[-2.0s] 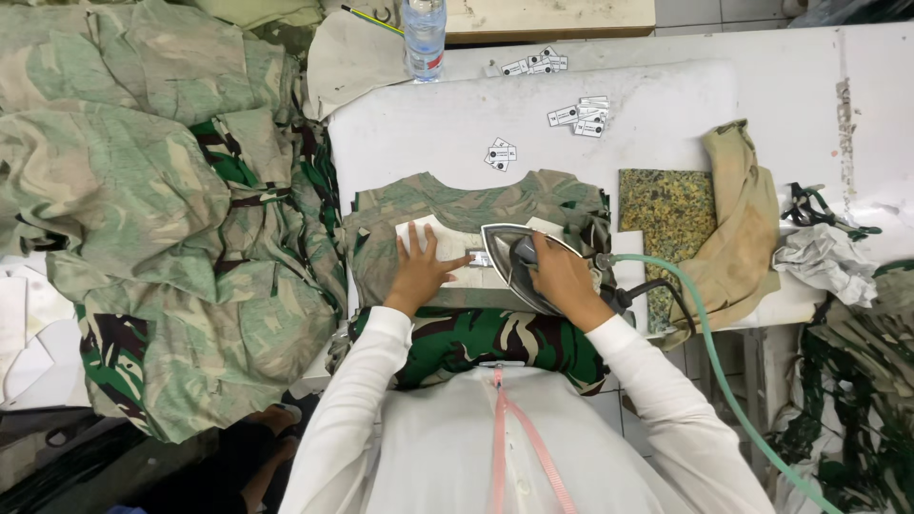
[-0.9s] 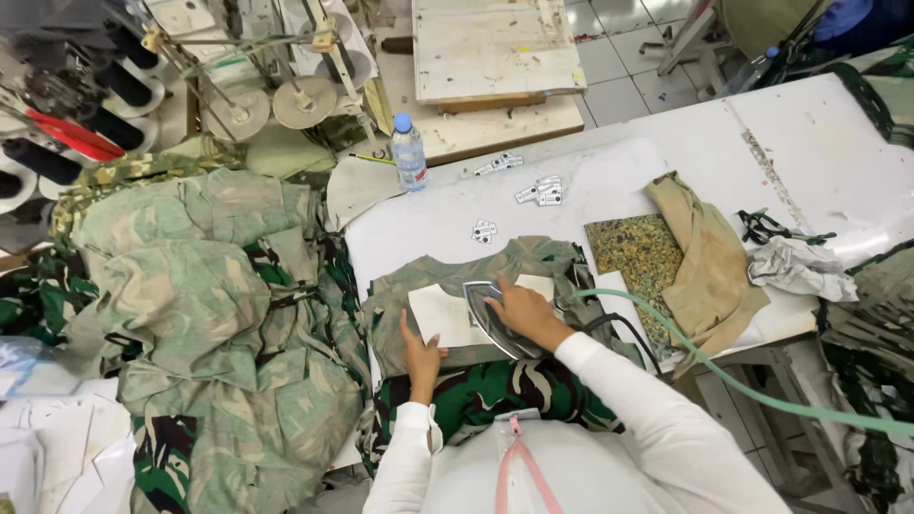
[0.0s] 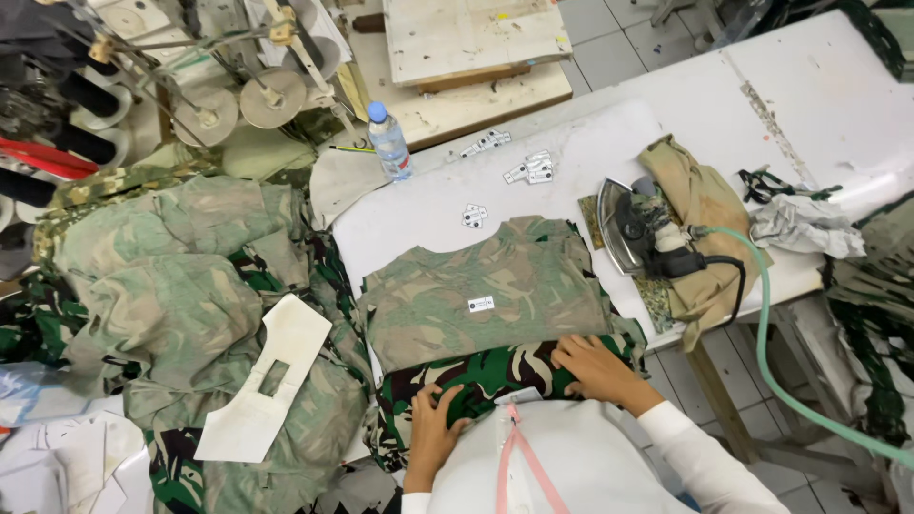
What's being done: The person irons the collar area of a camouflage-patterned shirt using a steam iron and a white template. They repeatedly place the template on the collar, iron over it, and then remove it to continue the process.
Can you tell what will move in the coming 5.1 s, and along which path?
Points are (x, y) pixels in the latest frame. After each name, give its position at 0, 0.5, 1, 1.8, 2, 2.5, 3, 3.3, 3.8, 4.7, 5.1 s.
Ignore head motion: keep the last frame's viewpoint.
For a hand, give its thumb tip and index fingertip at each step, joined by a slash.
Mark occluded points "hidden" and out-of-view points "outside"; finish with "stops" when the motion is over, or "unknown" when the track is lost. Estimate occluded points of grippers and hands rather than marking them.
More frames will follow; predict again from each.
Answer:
white collar template with window: (270, 378) (270, 378) (270, 378) (270, 378) (270, 378) (270, 378) (270, 378) (270, 378) (271, 392) (475, 292) (477, 292)
camouflage shirt panel: (507, 380) (513, 378) (511, 375) (487, 310) stops
left hand: (468, 418)/(460, 387) (484, 403)/(479, 393) (483, 377)/(485, 380) (389, 317)/(391, 313) (403, 282)/(398, 282) (417, 298)/(401, 299) (473, 300)/(474, 275) (462, 329)/(454, 298) (261, 429)/(235, 464) (425, 308)/(417, 305) (456, 300)/(445, 277)
right hand: (567, 389)/(562, 370) (588, 317)/(584, 321) (622, 334)/(617, 330) (562, 262)/(561, 247) (526, 267)/(524, 253) (498, 284)/(487, 266) (507, 294)/(493, 279) (513, 302)/(498, 285) (520, 257)/(523, 255) (535, 261)/(535, 238) (513, 285)/(514, 264)

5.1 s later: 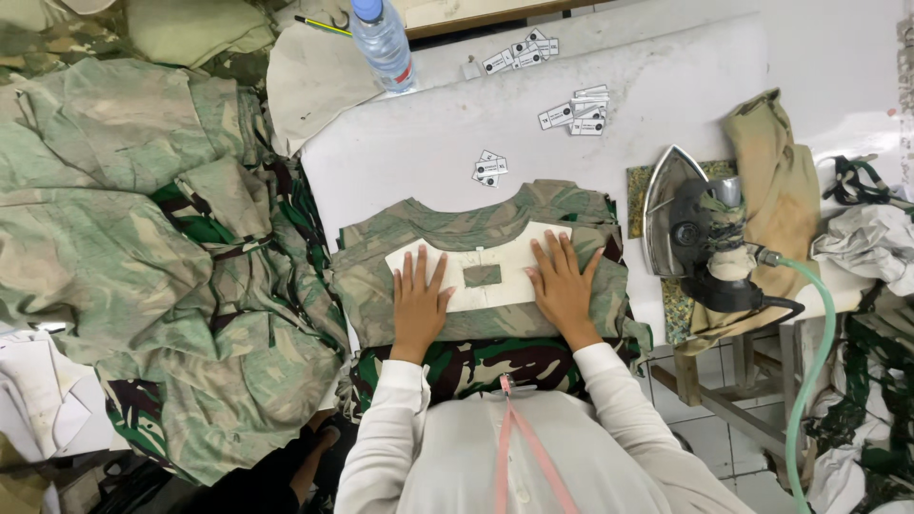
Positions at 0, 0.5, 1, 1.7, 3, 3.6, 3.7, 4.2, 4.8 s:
small white size label: hidden hidden hidden hidden hidden (506, 155) (511, 149) (485, 239) (487, 282)
left hand: (455, 287)/(446, 255) (445, 296)/(438, 257) (455, 304)/(447, 264) (460, 309)/(448, 267) (459, 308)/(447, 267) (455, 307)/(446, 267) (455, 306)/(446, 267) (452, 308)/(450, 271) (456, 311)/(472, 287)
right hand: (526, 271)/(532, 244) (538, 262)/(529, 247) (527, 267)/(529, 244) (526, 271)/(533, 244) (530, 251)/(535, 237) (512, 162)/(515, 152) (518, 160)/(521, 150) (490, 240)/(487, 239) (494, 284)/(504, 262)

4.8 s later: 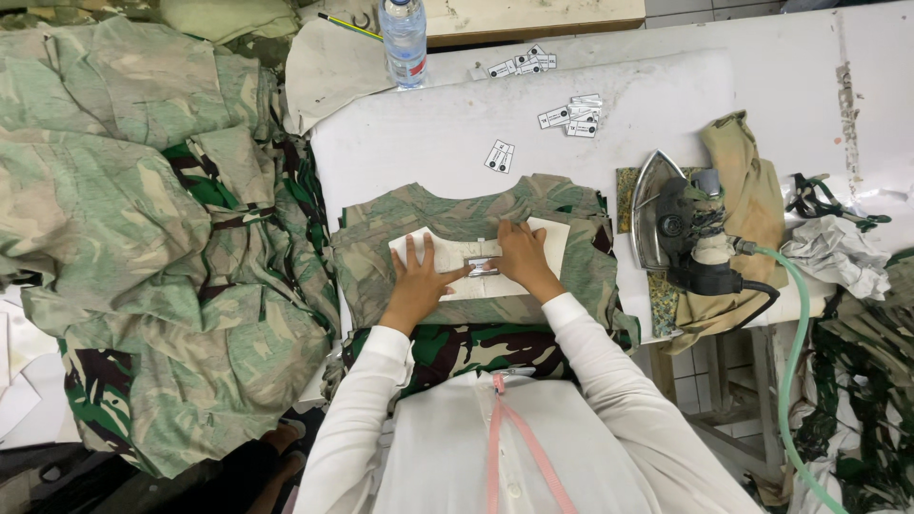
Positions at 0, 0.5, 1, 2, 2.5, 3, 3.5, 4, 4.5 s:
steam iron with green hose: (684, 226) (682, 225) (534, 263) (492, 252) (638, 231) (684, 224) stops
white collar template with window: (481, 266) (481, 266) (481, 266) (468, 263) (327, 271) (253, 289) stops
camouflage shirt panel: hidden hidden hidden hidden (485, 365) (484, 358) (482, 366) (492, 360) (478, 272)
left hand: (452, 291)/(468, 268) (452, 292)/(470, 269) (451, 292)/(469, 268) (426, 282)/(387, 253) (290, 328)/(223, 337) (434, 409)/(439, 399) (451, 398)/(436, 392) (509, 393)/(476, 353) (384, 237)/(381, 234)
right hand: (490, 268)/(501, 246) (670, 198)/(733, 163) (533, 269)/(532, 234) (466, 233)/(482, 212) (626, 204)/(664, 180) (566, 378)/(559, 365) (589, 330)/(582, 337) (631, 308)/(617, 307) (577, 223)/(577, 216)

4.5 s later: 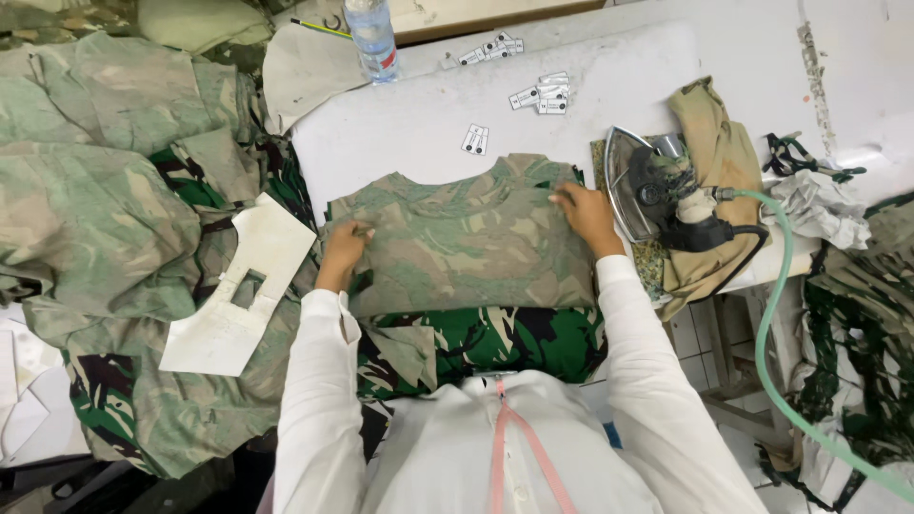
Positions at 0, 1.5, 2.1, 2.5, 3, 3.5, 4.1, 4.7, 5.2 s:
white collar template with window: (246, 288) (346, 205) (463, 239) (463, 240) (462, 240) (461, 234) stops
left hand: (372, 230)/(369, 228) (301, 286)/(289, 283) (426, 240)/(414, 209) (440, 256)/(425, 222) (434, 304)/(426, 251) unknown
right hand: (557, 199)/(557, 193) (541, 199)/(561, 167) (499, 234)/(502, 202) (516, 229)/(507, 203) stops

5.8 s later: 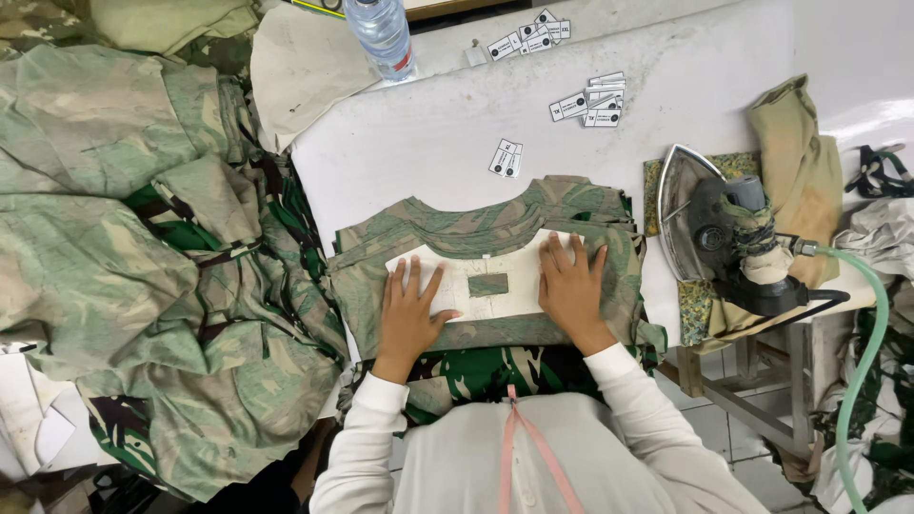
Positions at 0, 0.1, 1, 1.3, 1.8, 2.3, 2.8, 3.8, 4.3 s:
steam iron with green hose: (723, 231) (723, 231) (723, 231) (723, 231) (723, 231) (716, 232) (539, 298) (514, 296) (708, 236)
white collar template with window: (487, 283) (487, 284) (482, 304) (482, 304) (482, 304) (482, 304) (482, 304) (475, 291) (222, 330)
small white size label: (500, 157) (500, 157) (484, 286) stops
left hand: (462, 315)/(443, 268) (462, 315)/(445, 267) (453, 318)/(453, 269) (457, 321)/(471, 289) (459, 319)/(476, 292) (458, 315)/(477, 288) (457, 321)/(472, 293) (418, 305)/(368, 279) (244, 412)/(184, 428)
right hand: (543, 265)/(542, 247) (541, 246)/(543, 237) (497, 276)/(496, 269) (500, 276)/(500, 274) (503, 284)/(512, 275) (717, 213)/(747, 194) (538, 305)/(535, 274) (486, 295)/(506, 277) (702, 212)/(739, 186)

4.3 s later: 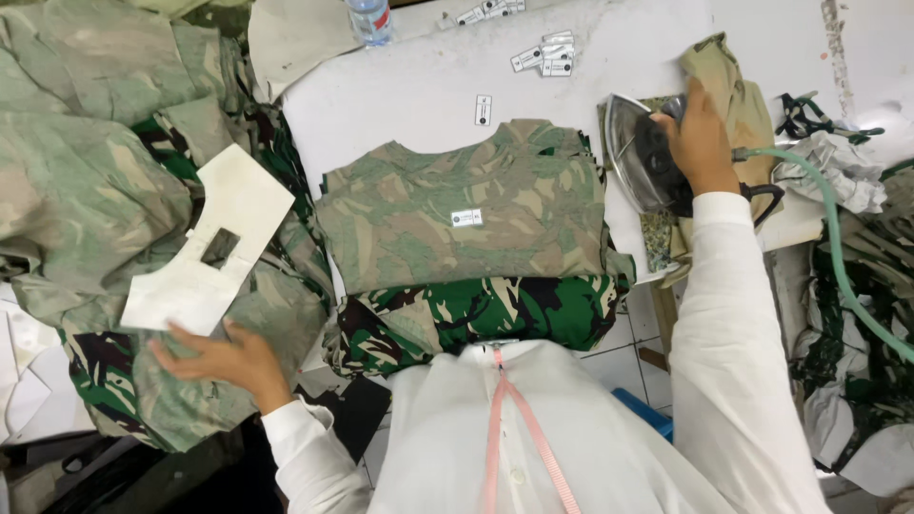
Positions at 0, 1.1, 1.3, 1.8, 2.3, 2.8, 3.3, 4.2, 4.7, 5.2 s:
camouflage shirt panel: (478, 317) (478, 331) (474, 332) (477, 323) (490, 325) (473, 251) (462, 217) stops
left hand: (235, 327)/(177, 330) (390, 334)/(401, 330) (409, 326)/(415, 319) (389, 332)/(409, 329) (409, 359)/(392, 345) (375, 249)/(392, 236) (368, 209)/(386, 182) (430, 242)/(401, 196) (422, 252)/(402, 196) (420, 197)/(392, 175)
right hand: (649, 118)/(676, 90) (543, 315)/(548, 306) (490, 344)/(496, 308) (591, 323)/(566, 304) (623, 305)/(618, 300) (584, 225)/(575, 209) (527, 167)/(526, 161) (466, 264)/(459, 258) (457, 248)/(461, 239) (541, 170)/(550, 172)

